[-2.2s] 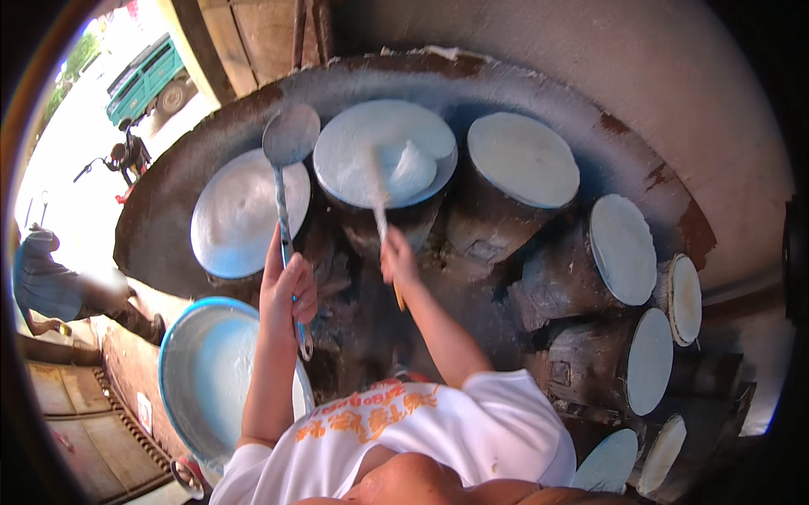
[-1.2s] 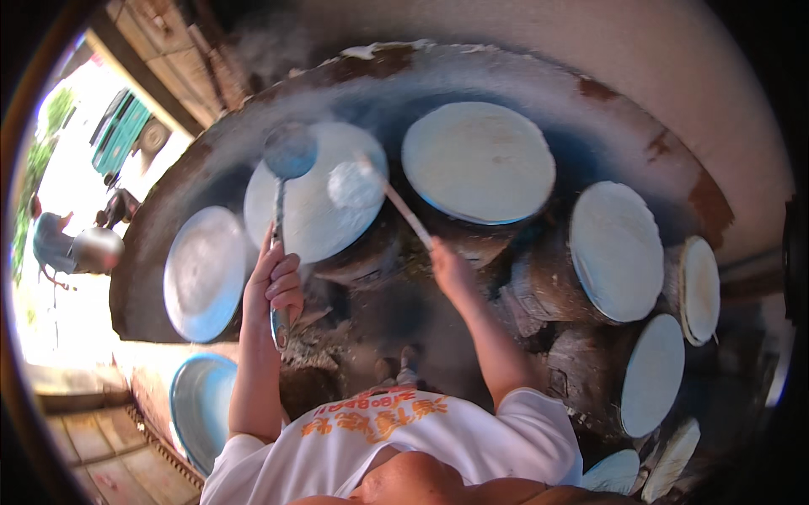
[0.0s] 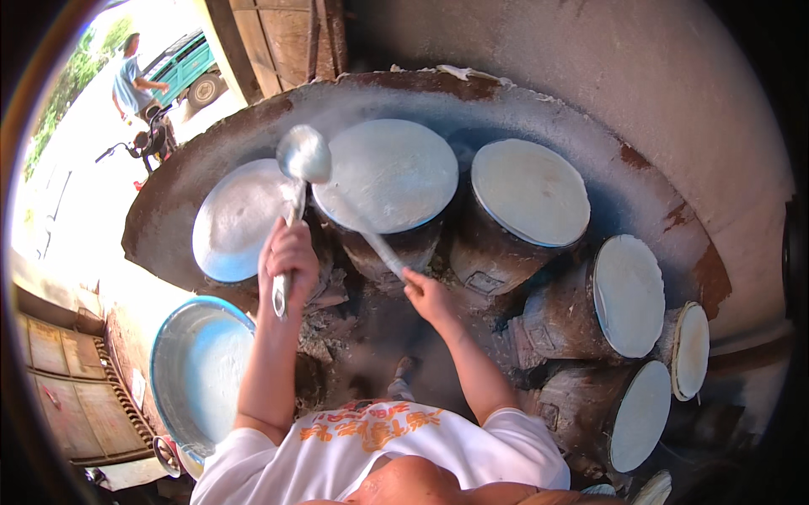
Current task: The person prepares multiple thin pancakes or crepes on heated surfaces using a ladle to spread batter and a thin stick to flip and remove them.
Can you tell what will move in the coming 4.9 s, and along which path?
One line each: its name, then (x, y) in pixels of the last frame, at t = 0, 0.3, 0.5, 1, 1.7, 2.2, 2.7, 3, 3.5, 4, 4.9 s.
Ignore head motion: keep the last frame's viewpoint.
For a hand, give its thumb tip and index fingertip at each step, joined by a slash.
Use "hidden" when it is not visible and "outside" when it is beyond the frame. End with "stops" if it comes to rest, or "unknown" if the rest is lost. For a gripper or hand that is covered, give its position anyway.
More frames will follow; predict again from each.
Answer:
metal ladle: (297, 202) (249, 193) (259, 206) (249, 189) (223, 200) (189, 224) (179, 228) (182, 240) (181, 255) (179, 267) (206, 291)
flat wooden spreading stick: (377, 242) (384, 237) (318, 224) (290, 212) (261, 192) (266, 194) (249, 189) (228, 211) (231, 223) (254, 202) (250, 233)
left hand: (282, 215)/(276, 240) (246, 198)/(240, 215) (254, 207)/(249, 222) (248, 198)/(247, 199) (229, 218)/(225, 206) (196, 240)/(191, 230) (192, 246)/(184, 237) (201, 253)/(188, 250) (205, 268)/(189, 268) (204, 281)/(187, 282) (231, 305)/(213, 301)
right hand: (412, 282)/(412, 268) (394, 269)/(397, 253) (329, 264)/(331, 245) (300, 242)/(299, 226) (285, 228)/(278, 215) (282, 229)/(274, 218) (279, 205)/(269, 201) (266, 220)/(257, 220) (278, 214)/(265, 214) (279, 193)/(267, 194) (297, 207)/(280, 208)

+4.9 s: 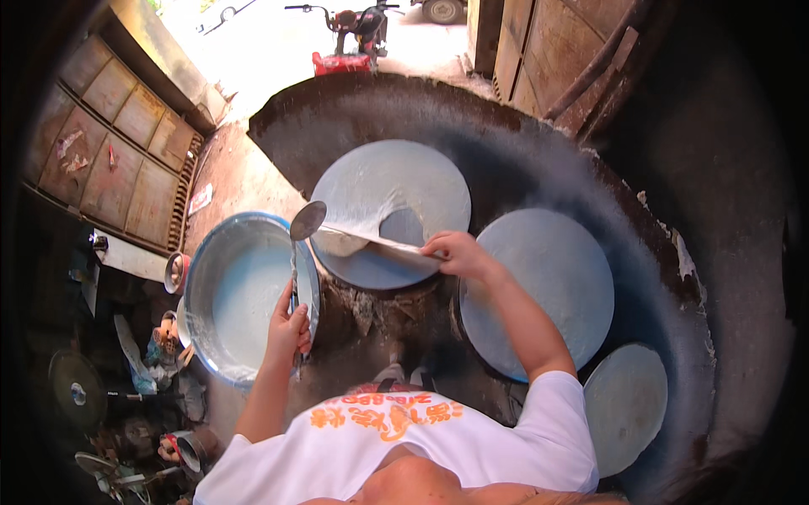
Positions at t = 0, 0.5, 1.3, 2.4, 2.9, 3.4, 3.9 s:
metal ladle: (295, 268) (268, 269) (201, 265) (336, 232) (395, 218) (342, 211) (348, 212)
flat wooden spreading stick: (382, 241) (369, 247) (328, 287) (418, 302) (431, 235) (443, 245) (433, 282)
left hand: (307, 305)/(296, 279) (276, 322)/(268, 285) (209, 317)/(207, 279) (334, 289)/(333, 246) (382, 255)/(388, 218) (329, 229)/(346, 212) (353, 215)/(338, 228)
right hand: (446, 257)/(429, 244) (374, 308)/(377, 288) (328, 311)/(335, 303) (422, 337)/(423, 323) (433, 284)/(440, 270) (444, 292)/(447, 279) (432, 314)/(437, 303)

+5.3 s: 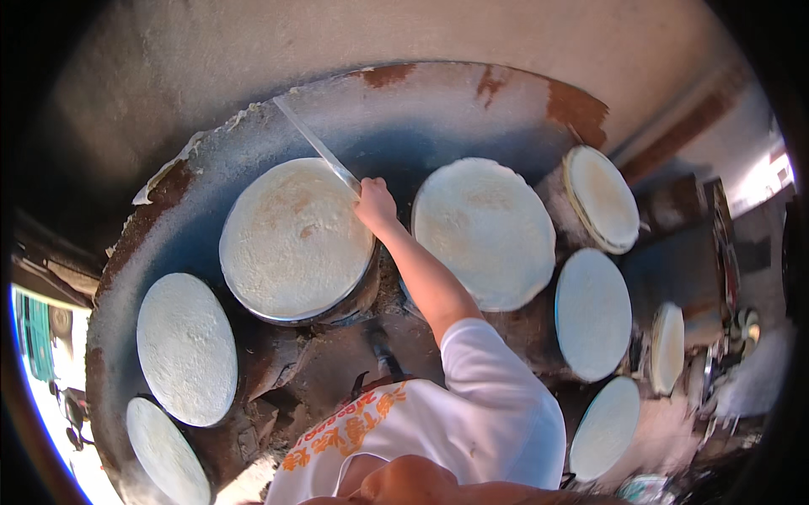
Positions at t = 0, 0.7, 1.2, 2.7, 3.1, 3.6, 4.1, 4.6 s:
flat wooden spreading stick: (325, 154) (276, 132) (313, 69) (601, 222) (629, 218) (704, 232) (648, 237) (657, 240)
thin round pancake: (298, 237) (287, 231) (286, 182) (488, 232) (565, 242) (672, 193) (613, 209) (617, 218)
left hand: (208, 444)/(209, 439) (339, 309)/(319, 290) (261, 281)/(257, 271) (482, 162)/(472, 161) (548, 188)/(552, 180) (659, 171)/(662, 165) (575, 208)/(582, 204) (434, 361)/(424, 346)
right hand: (364, 200)/(371, 192) (326, 166)/(328, 159) (352, 119)/(360, 115) (579, 275)/(582, 278) (611, 244)/(613, 237) (688, 230)/(691, 228) (626, 250)/(626, 245) (622, 262)/(620, 262)

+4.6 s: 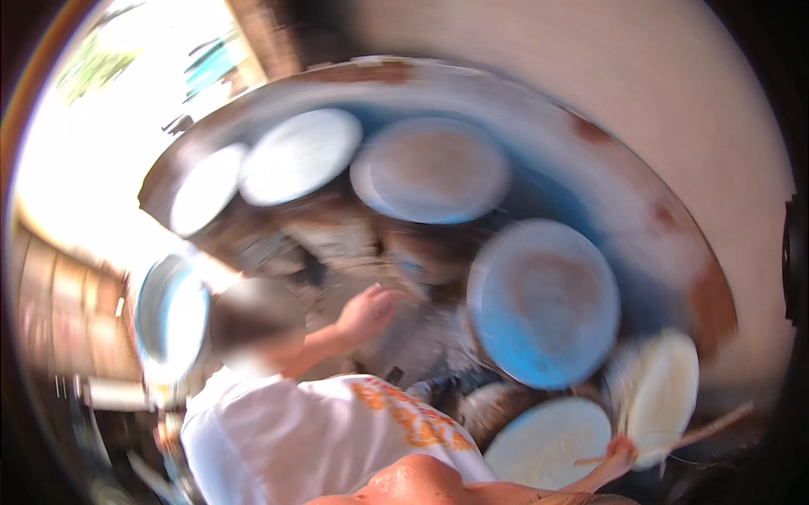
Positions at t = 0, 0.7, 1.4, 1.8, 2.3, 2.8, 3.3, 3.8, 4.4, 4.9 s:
metal ladle: hidden (210, 314) (191, 312) (181, 301) (71, 268) (118, 310) (118, 306) (139, 214) (403, 162) (420, 155)
flat wooden spreading stick: (670, 444) (205, 283) (187, 280) (196, 306) (98, 258) (150, 291) (154, 295) (195, 213) (440, 245) (448, 217)
left hand: (393, 317)/(399, 301) (225, 317)/(223, 315) (195, 319)/(196, 317) (183, 301)/(183, 303) (75, 277)/(79, 289) (121, 320)/(117, 320) (122, 322)/(121, 314) (139, 237)/(133, 254) (395, 158)/(385, 163) (418, 166)/(432, 157)
right hand: (623, 435)/(621, 434) (223, 282)/(220, 280) (200, 289)/(198, 283) (200, 312)/(202, 306) (111, 267)/(108, 259) (166, 302)/(164, 299) (171, 311)/(170, 307) (200, 261)/(205, 243) (409, 273)/(428, 267) (421, 252)/(435, 239)

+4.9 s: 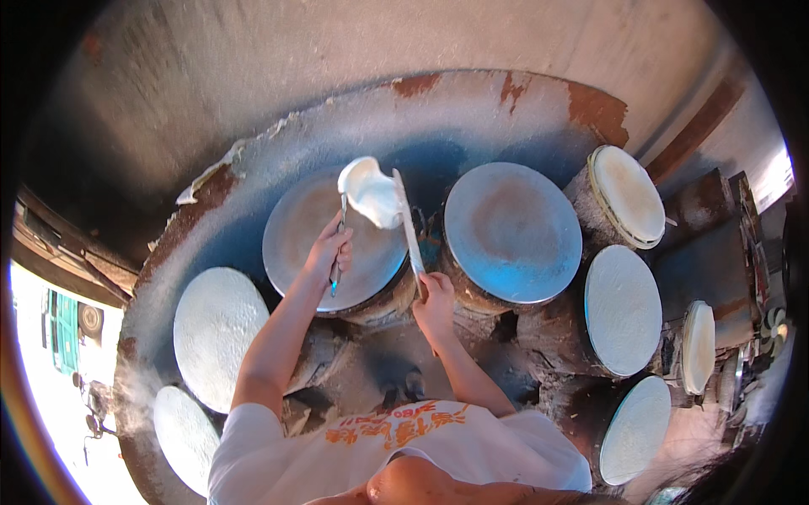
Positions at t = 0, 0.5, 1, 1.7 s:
metal ladle: (343, 217) (324, 211) (303, 217) (274, 237)
flat wooden spreading stick: (412, 246) (389, 222) (386, 230) (368, 205)
left hand: (354, 229)/(350, 210) (323, 232)/(318, 208) (306, 241)/(304, 218) (288, 270)/(276, 248)
right hand: (421, 293)/(421, 273) (403, 274)/(402, 253) (401, 271)/(396, 254) (399, 233)/(390, 221)

